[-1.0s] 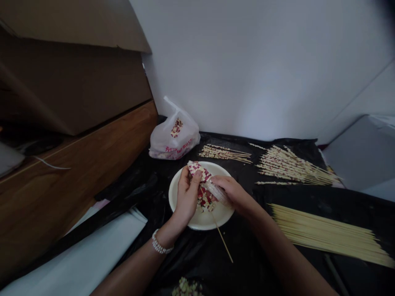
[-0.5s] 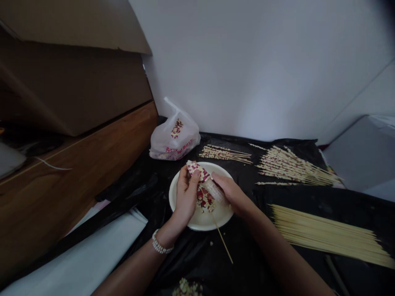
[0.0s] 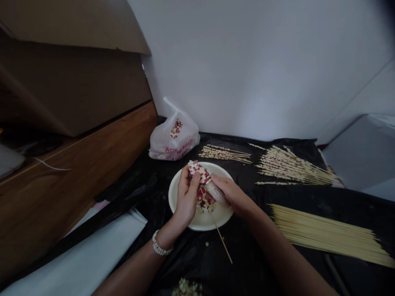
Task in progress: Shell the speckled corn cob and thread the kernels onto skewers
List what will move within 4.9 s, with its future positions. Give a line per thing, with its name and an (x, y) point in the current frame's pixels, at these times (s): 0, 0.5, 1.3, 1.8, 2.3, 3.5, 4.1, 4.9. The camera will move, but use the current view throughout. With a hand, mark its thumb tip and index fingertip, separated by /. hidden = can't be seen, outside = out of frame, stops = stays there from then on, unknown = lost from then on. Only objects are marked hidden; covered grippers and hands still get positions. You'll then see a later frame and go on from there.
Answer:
left hand: (197, 171)/(197, 164) (197, 170)/(199, 173) (196, 170)/(198, 172) (201, 173)/(201, 174) (199, 172)/(199, 174) stops
right hand: (208, 173)/(205, 191) (207, 182)/(207, 191) (208, 181)/(207, 191) (212, 184)/(207, 187) (208, 177)/(203, 186) (207, 177)/(201, 185) (206, 184)/(199, 185) (204, 182)/(197, 177)

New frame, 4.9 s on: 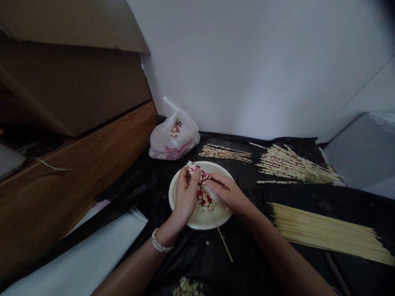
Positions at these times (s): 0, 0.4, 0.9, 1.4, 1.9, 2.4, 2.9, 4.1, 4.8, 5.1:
left hand: (198, 170)/(198, 172) (199, 170)/(198, 171) (199, 169)/(197, 171) (199, 170)/(196, 171) (206, 173)/(200, 172) (201, 171)/(197, 171) stops

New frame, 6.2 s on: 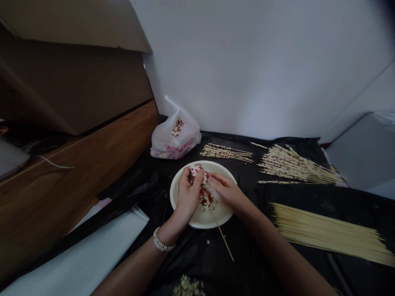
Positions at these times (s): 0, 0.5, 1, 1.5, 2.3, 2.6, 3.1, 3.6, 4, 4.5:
right hand: (206, 178)/(199, 176) (207, 181)/(200, 180) (205, 183)/(199, 177) (207, 177)/(199, 180) (206, 181)/(202, 177) (206, 179)/(202, 178) (204, 181)/(200, 180) (204, 181)/(200, 182) (204, 185)/(199, 180) (203, 181)/(201, 184)

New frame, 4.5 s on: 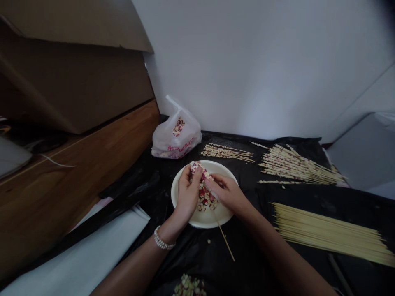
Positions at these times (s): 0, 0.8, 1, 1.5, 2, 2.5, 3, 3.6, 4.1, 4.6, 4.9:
left hand: (201, 168)/(201, 165) (200, 168)/(201, 164) (200, 166)/(203, 167) (210, 174)/(210, 170) (207, 182)/(208, 175) (209, 177)/(210, 173) (205, 183)/(206, 171) (210, 176)/(209, 175) (204, 166)/(208, 180) (209, 170)/(209, 179) (205, 174)/(205, 178)
right hand: (204, 181)/(202, 184) (204, 183)/(201, 180) (205, 185)/(201, 173) (207, 185)/(201, 171) (210, 189)/(203, 169) (211, 186)/(207, 167) (208, 188)/(203, 168) (209, 185)/(204, 171) (209, 177)/(206, 163) (210, 178)/(207, 161) (208, 180)/(206, 161)

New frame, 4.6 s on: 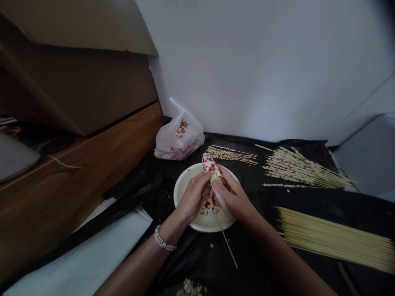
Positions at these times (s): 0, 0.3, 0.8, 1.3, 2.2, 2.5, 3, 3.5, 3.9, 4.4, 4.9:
left hand: (213, 173)/(212, 181) (209, 176)/(208, 181) (208, 185)/(209, 180) (210, 180)/(211, 180) (209, 172)/(210, 181) (212, 172)/(213, 179) (212, 176)/(213, 179) (207, 183)/(210, 173) (209, 179)/(210, 179) (209, 176)/(210, 180) (206, 177)/(207, 179)
right hand: (213, 180)/(211, 163) (211, 182)/(210, 163) (209, 186)/(208, 165) (211, 185)/(210, 163) (211, 185)/(210, 163) (212, 184)/(210, 163) (212, 185)/(211, 164) (209, 189)/(208, 165) (212, 184)/(209, 164) (213, 182)/(209, 164) (211, 186)/(210, 164)

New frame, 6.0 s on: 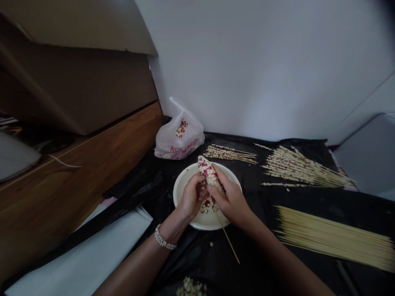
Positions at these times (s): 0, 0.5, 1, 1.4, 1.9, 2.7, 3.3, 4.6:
left hand: (206, 177)/(206, 179) (207, 179)/(207, 179) (208, 177)/(206, 181) (208, 185)/(209, 180) (209, 176)/(206, 182) (209, 177)/(208, 181) (210, 179)/(210, 178) (210, 183)/(212, 174)

